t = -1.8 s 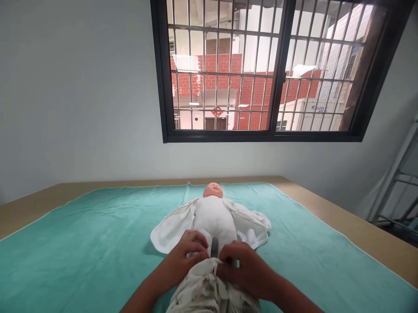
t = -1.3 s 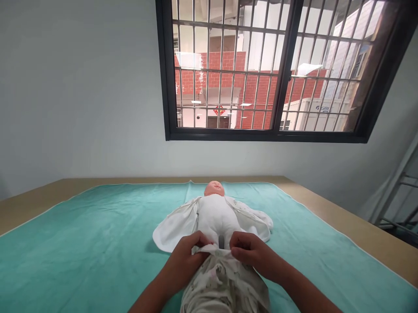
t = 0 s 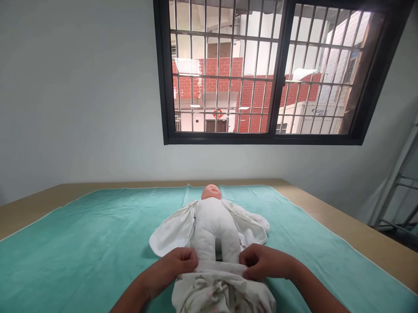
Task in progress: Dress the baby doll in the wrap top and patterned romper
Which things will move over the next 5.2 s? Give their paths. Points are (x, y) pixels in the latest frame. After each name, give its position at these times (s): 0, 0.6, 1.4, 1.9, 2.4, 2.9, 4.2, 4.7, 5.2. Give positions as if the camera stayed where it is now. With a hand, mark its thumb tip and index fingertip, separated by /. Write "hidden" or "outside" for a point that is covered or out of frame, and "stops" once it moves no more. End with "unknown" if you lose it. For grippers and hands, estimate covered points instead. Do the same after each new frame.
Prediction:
patterned romper pants: (222, 290) (220, 283) (220, 261) (216, 251) (217, 250) (216, 255) (216, 252) (218, 252) (218, 255)
baby doll: (214, 219) (214, 219) (214, 219) (214, 219) (214, 219) (214, 219) (221, 205) stops
left hand: (200, 263)/(189, 269) (196, 261)/(192, 258) (200, 226)/(199, 219) (199, 220)/(200, 214) (198, 219)/(198, 224) (198, 224)/(203, 225) (202, 233)/(206, 221) (204, 229)/(209, 222) (205, 232)/(209, 224)
right hand: (248, 278)/(253, 275) (240, 259)/(245, 258) (232, 223)/(230, 213) (220, 207)/(222, 212) (233, 219)/(239, 229) (229, 215)/(236, 225) (235, 236)/(235, 233) (236, 233)/(235, 230) (237, 224)/(237, 223)

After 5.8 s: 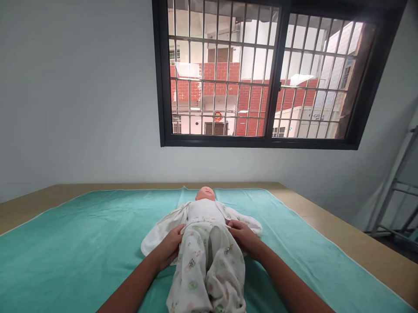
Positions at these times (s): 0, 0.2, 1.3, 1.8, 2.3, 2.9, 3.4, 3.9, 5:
patterned romper pants: (208, 264) (209, 266) (210, 264) (208, 241) (207, 242) (208, 243) (205, 246) (207, 247) (212, 247)
baby doll: (206, 211) (206, 211) (206, 211) (206, 211) (206, 211) (201, 205) stops
left hand: (195, 239)/(197, 227) (194, 240)/(189, 233) (190, 226)/(190, 226) (187, 211)/(187, 217) (191, 226)/(189, 228) (197, 229)/(197, 220) (192, 223)/(192, 219) (193, 221)/(192, 220) (199, 220)/(200, 216)
right hand: (225, 230)/(232, 233) (224, 231)/(230, 228) (226, 222)/(224, 222) (222, 206)/(222, 213) (222, 213)/(225, 224) (224, 227)/(221, 223) unknown

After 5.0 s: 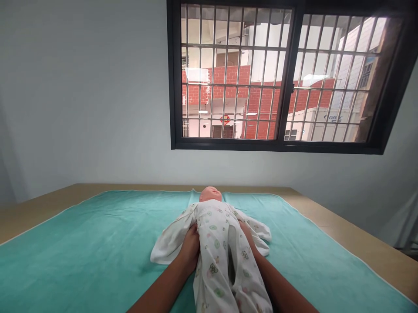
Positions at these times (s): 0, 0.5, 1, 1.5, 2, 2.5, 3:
patterned romper pants: (223, 254) (227, 255) (224, 254) (223, 255) (220, 255) (219, 247) (216, 250)
left hand: (211, 225)/(211, 221) (213, 227)/(212, 218) (210, 224)/(211, 218) (207, 228)/(209, 224) (198, 219)/(202, 219) (200, 215)/(198, 219) (194, 214)/(196, 215)
right hand: (230, 225)/(229, 228) (233, 224)/(233, 231) (229, 226)/(228, 230) (230, 228)/(231, 234) (234, 216)/(230, 216) (224, 214)/(225, 216) (221, 208)/(221, 210)

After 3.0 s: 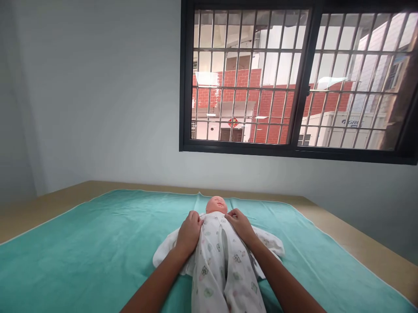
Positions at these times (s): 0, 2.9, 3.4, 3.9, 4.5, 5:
patterned romper pants: (222, 261) (231, 299) (230, 310) (231, 308) (230, 305) (231, 291)
right hand: (228, 215)/(229, 217) outside outside outside outside outside

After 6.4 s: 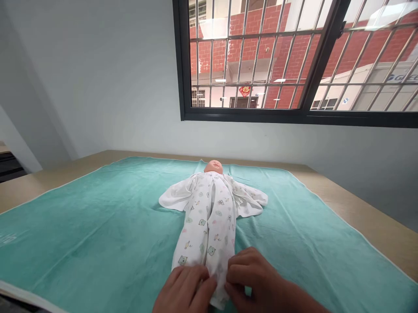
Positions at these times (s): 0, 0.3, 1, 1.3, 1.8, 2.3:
patterned romper pants: (209, 228) (207, 216) stops
white wrap top: (183, 192) (183, 192) (183, 192) (183, 189) (187, 186) (198, 186)
right hand: (231, 284)/(244, 295) (221, 274)/(211, 270) (255, 210)/(259, 203) (249, 198)/(252, 208) (260, 192)/(254, 193) (242, 193)/(244, 188)

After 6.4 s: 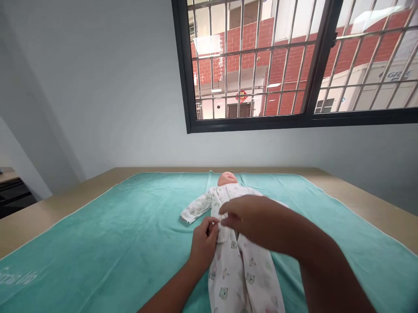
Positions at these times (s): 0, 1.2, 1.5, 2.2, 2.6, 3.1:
white wrap top: (222, 197) (232, 207) stops
left hand: (216, 225)/(220, 226) (184, 212)/(186, 209) (187, 213)/(185, 207) (169, 216)/(172, 209) (184, 213)/(184, 216) (211, 190)/(212, 188)
right hand: (224, 215)/(237, 229) (264, 199)/(264, 201) (264, 200)/(264, 201) (265, 200)/(264, 200) (265, 200)/(263, 200) (252, 188)/(249, 187)

